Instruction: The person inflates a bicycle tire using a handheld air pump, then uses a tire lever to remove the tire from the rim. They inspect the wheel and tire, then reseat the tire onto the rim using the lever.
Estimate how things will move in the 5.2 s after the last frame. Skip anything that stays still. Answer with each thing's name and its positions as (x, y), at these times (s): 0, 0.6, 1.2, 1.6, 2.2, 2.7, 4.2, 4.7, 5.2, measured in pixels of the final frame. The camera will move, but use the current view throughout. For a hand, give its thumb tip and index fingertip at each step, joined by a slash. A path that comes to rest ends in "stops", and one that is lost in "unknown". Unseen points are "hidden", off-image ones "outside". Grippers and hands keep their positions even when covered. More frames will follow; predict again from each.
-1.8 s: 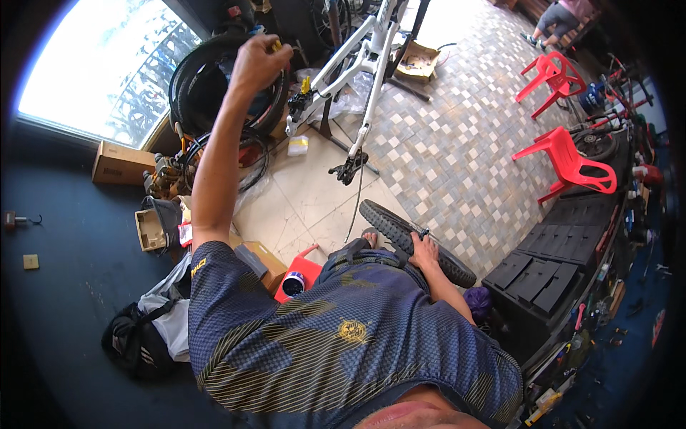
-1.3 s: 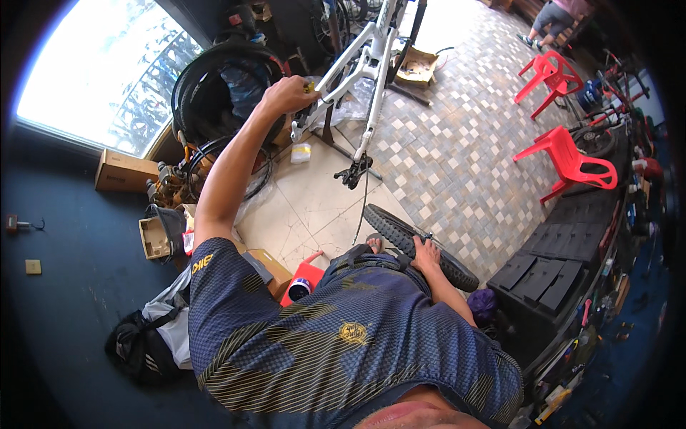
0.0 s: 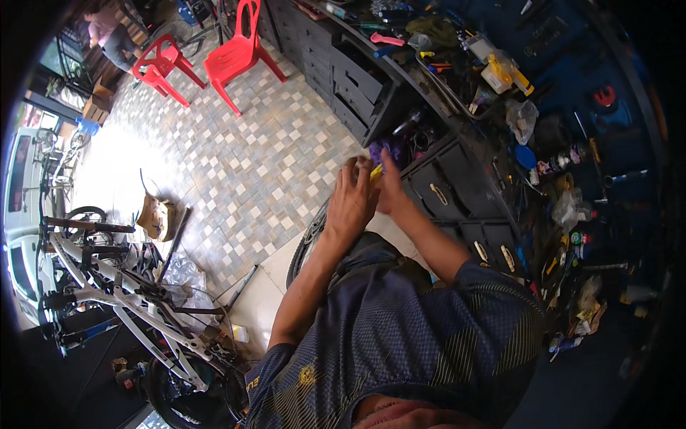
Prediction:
bicycle wheel with knobby black tire: (313, 238) (329, 223) (329, 226) (320, 222) (306, 201) (360, 147) hidden (380, 147) (380, 147)
left hand: (374, 189)/(366, 162) (296, 267)/(288, 264) (321, 283)/(315, 282) (327, 254)/(311, 240) (297, 234)/(277, 221) (273, 247)/(265, 250) (133, 164)/(134, 173) (114, 172)/(116, 183) (126, 159)/(130, 166)
right hand: (388, 147)/(364, 156) (452, 78)/(459, 67) (342, 201)/(352, 206) (341, 222)/(325, 197) (334, 185)/(327, 167) (377, 142)/(384, 121) (141, 106)/(140, 107) (105, 165)/(106, 167) (119, 188)/(120, 190)

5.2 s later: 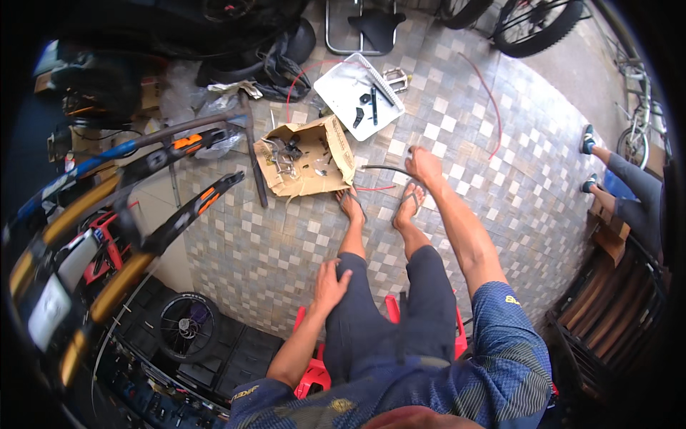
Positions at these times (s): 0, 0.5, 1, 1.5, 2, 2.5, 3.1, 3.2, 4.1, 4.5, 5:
bicycle wheel with knobby black tire: (188, 326) (188, 326) (188, 326) (188, 326) (188, 326) (188, 326) (188, 326) (188, 326) (189, 326) (196, 314) (193, 314)
black thru-axle rod: (383, 94) (383, 94) (388, 112) (367, 217) (260, 354) (227, 387) (186, 362) (181, 362) (203, 349) (158, 306) (143, 288)
left hand: (348, 272)/(337, 258) (340, 256)/(339, 246) (345, 254)/(344, 247) (366, 269)/(371, 261) (303, 384)/(302, 375) (248, 402)/(249, 395) (196, 373)/(198, 369) (191, 373)/(193, 368) (197, 350)/(197, 346) (149, 311)/(148, 305) (131, 293)/(132, 287)
right hand: (408, 159)/(412, 150) (388, 101)/(389, 99) (384, 128)/(388, 131) (378, 254)/(375, 250) (290, 389)/(286, 381) (253, 343)/(263, 332) (196, 286)/(199, 279) (175, 295)/(177, 289) (167, 348)/(170, 353) (173, 338)/(181, 346) (170, 338)/(178, 345)

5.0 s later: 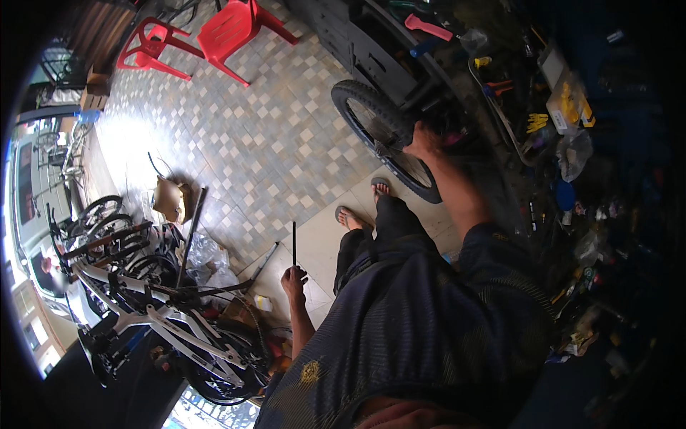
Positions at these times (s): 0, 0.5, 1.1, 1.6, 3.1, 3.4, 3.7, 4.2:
bicycle wheel with knobby black tire: (386, 142) (381, 142) (384, 137) (382, 136) (377, 137) (378, 135) (378, 135) (359, 146)
black thru-axle rod: (294, 247) (305, 272) (329, 275) (330, 276) (341, 279) (341, 278) (342, 279) (337, 282)
left hand: (293, 265)/(298, 266) (309, 291)/(315, 290) (336, 294)/(342, 292) (337, 294)/(344, 293) (349, 297)/(355, 295) stops
right hand: (406, 149)/(420, 125) (391, 149)/(401, 121) (389, 140)/(400, 113) (381, 138)/(393, 114) (368, 143)/(382, 118) (367, 140)/(382, 115) (367, 138)/(382, 114) (346, 158)/(344, 128)

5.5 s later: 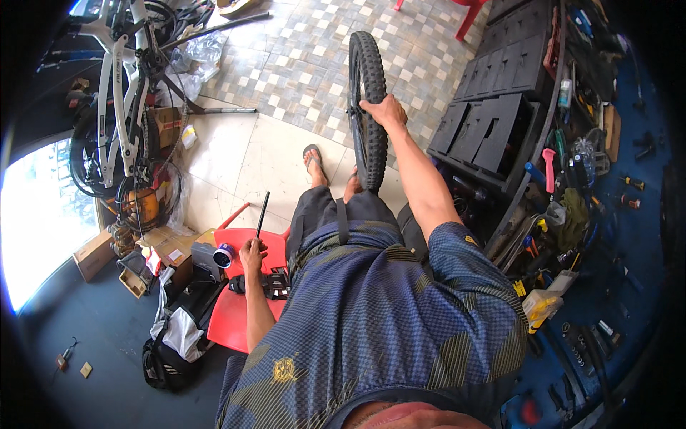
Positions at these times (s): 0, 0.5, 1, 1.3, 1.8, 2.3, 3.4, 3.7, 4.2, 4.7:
bicycle wheel with knobby black tire: (367, 112) (363, 109) (345, 115) (327, 125) (266, 144) (235, 149) (127, 185) (120, 186) (120, 223) (107, 229)
black thru-axle rod: (263, 217) (266, 225) (240, 226) (205, 235) (125, 223) (77, 169) (95, 178) (118, 197) (122, 242) (105, 255)
left hand: (255, 237)/(262, 240) (259, 245)/(265, 248) (237, 245)/(243, 247) (207, 252)/(214, 251) (137, 235)/(140, 232) (88, 184)/(90, 179) (96, 191)/(99, 190) (110, 197)/(114, 196) (114, 225)/(121, 227) (103, 239)/(111, 243)
right hand: (363, 106)/(391, 99) (357, 108)/(384, 96) (340, 120)/(366, 104) (327, 137)/(354, 114) (278, 176)/(292, 146) (248, 173)/(252, 147) (131, 199)/(138, 184) (124, 211)/(130, 201) (123, 236)/(131, 237) (107, 253)/(115, 250)

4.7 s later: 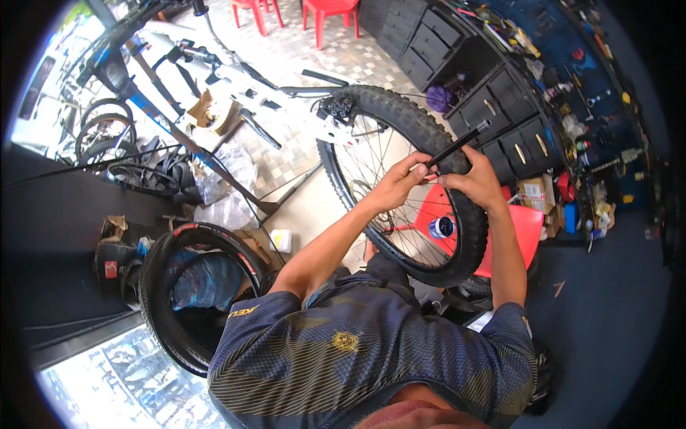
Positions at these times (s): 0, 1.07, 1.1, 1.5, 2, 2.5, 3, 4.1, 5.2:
bicycle wheel with knobby black tire: (402, 184) (432, 119) (434, 117) (436, 119) (405, 117) (398, 108) (399, 105) (398, 112) (406, 103)
black thru-axle rod: (457, 145) (429, 65) (424, 62) (398, 55) (380, 39) (351, 30) (351, 24) (370, 43) (346, 21)
left hand: (424, 166)/(434, 165) (430, 111)/(433, 108) (428, 108)/(433, 105) (413, 104)/(418, 103) (383, 85)/(392, 85) (363, 62)/(372, 61) (362, 54)/(371, 52) (379, 77)/(385, 75) (355, 42)/(364, 40)
right hand: (444, 179)/(446, 160) (455, 110)/(446, 92) (454, 107)/(445, 91) (442, 94)/(427, 89) (406, 137)/(395, 130) unknown

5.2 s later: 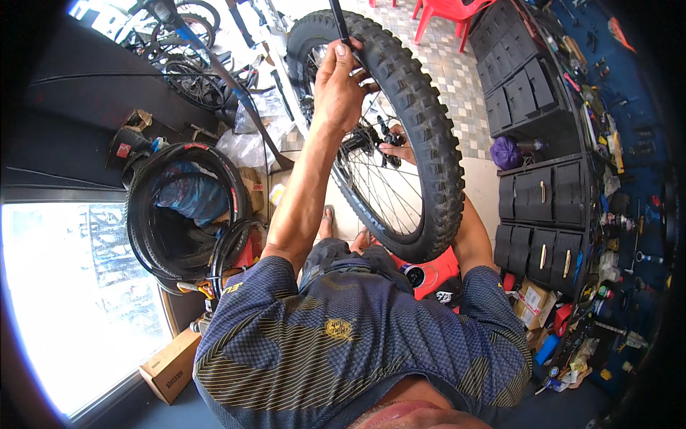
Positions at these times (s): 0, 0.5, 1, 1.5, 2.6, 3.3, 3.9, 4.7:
bicycle wheel with knobby black tire: (377, 137) (373, 133) (364, 143) (368, 141) (368, 129) (371, 138) (365, 145) (346, 151)
black thru-axle rod: (340, 19) (316, 17) (359, 45) (345, 33) (310, 10) (247, 69) (252, 60) (273, 70)
left hand: (340, 46)/(359, 47) (321, 47)/(342, 48) (357, 98)/(374, 100) (349, 78)/(368, 78) (315, 42)/(338, 43) (272, 100)/(278, 98) (267, 94)/(272, 91) (279, 100)/(285, 96)

